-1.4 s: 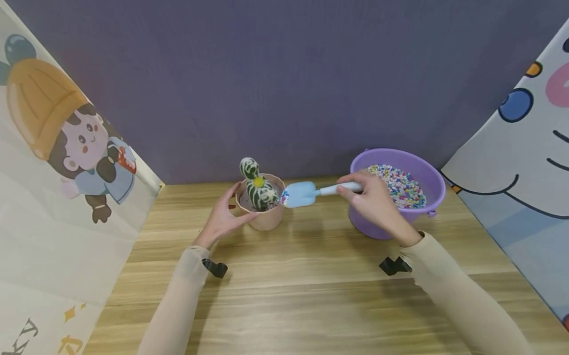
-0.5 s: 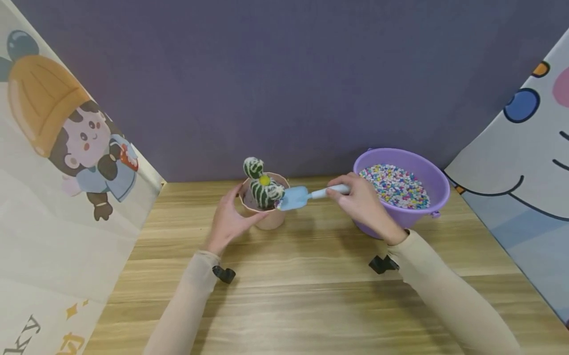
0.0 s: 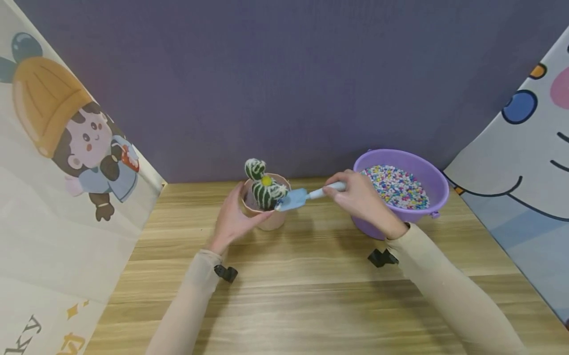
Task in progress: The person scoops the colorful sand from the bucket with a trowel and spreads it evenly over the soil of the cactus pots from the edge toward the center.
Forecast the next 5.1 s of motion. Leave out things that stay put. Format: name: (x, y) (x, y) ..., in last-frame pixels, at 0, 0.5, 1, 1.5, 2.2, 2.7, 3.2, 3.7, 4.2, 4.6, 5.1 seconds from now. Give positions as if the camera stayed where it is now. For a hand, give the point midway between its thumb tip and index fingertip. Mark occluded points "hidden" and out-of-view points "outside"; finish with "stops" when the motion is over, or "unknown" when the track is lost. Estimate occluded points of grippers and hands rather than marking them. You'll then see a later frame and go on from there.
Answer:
light blue trowel: (309, 195) (311, 193) (310, 193) (308, 193) (307, 193) (312, 193) (328, 186) (355, 178) (380, 172) (398, 168) (410, 177)
left hand: (259, 197) (264, 195) (263, 195) (262, 197) (261, 197) (262, 197) (253, 185) (267, 180) (308, 189) (348, 194) (370, 196)
right hand: (329, 188) (328, 185) (327, 185) (325, 186) (324, 186) (328, 185) (349, 178) (381, 171) (410, 167) (428, 164) (440, 173)

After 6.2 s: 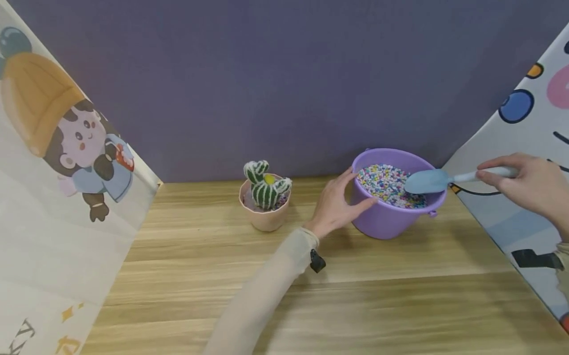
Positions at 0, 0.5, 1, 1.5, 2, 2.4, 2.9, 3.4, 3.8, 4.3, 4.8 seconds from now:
light blue trowel: (453, 178) (409, 183) (410, 184) (412, 180) (414, 178) (413, 176) (404, 177) (392, 179) (380, 182) (366, 186) (350, 193)
left hand: (372, 186) (369, 185) (370, 185) (369, 185) (370, 185) (368, 185) (353, 190) (340, 192) (326, 194) (305, 197) (278, 195)
right hand: (492, 171) (432, 178) (437, 181) (441, 179) (446, 179) (445, 177) (436, 178) (424, 179) (411, 181) (397, 184) (378, 191)

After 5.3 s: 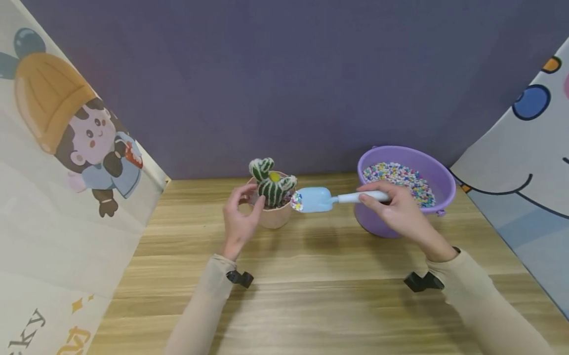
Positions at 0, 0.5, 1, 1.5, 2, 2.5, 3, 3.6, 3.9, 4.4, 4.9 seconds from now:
light blue trowel: (336, 199) (321, 203) (315, 201) (312, 195) (311, 193) (311, 194) (312, 194) (311, 193) (313, 191) (313, 188) (317, 191)
right hand: (362, 195) (346, 199) (338, 197) (331, 188) (328, 186) (329, 186) (330, 186) (327, 183) (328, 181) (328, 179) (335, 181)

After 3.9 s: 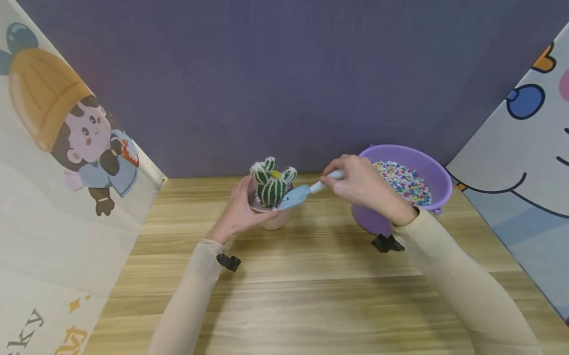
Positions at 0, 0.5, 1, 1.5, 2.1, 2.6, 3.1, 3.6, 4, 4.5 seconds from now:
light blue trowel: (310, 189) (310, 187) (315, 189) (326, 181) (351, 175) (374, 172) (394, 177) (413, 181) (415, 183) (430, 187)
left hand: (267, 194) (267, 194) (267, 194) (262, 184) (255, 174) (274, 177) (308, 184) (336, 191) (357, 191) (370, 185)
right hand: (326, 180) (325, 178) (332, 180) (347, 173) (376, 168) (403, 168) (426, 172) (447, 179) (448, 181) (466, 182)

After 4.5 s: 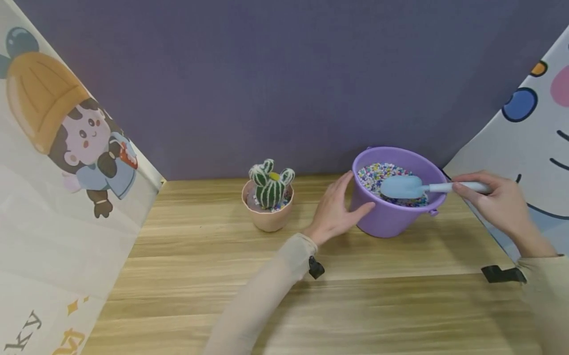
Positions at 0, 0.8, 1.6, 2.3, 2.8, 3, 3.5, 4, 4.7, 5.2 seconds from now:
light blue trowel: (427, 188) (424, 185) (405, 183) (415, 180) (418, 179) (420, 179) (413, 178) (393, 181) (370, 186) (348, 192)
left hand: (367, 187) (372, 185) (371, 185) (371, 186) (370, 185) (370, 185) (357, 187) (337, 191) (294, 200) (256, 197)
right hand: (462, 183) (453, 180) (433, 178) (446, 178) (451, 178) (453, 177) (447, 177) (427, 178) (401, 182) (377, 187)

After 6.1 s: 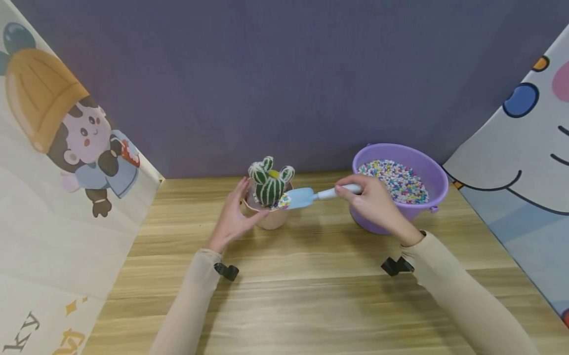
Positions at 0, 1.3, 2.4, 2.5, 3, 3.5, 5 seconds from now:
light blue trowel: (317, 195) (309, 193) (308, 195) (309, 197) (308, 195) (310, 197) (341, 179)
left hand: (259, 195) (263, 196) (265, 197) (266, 198) (266, 198) (265, 198) (259, 177)
right hand: (339, 188) (328, 185) (327, 187) (327, 187) (327, 187) (329, 187) (367, 170)

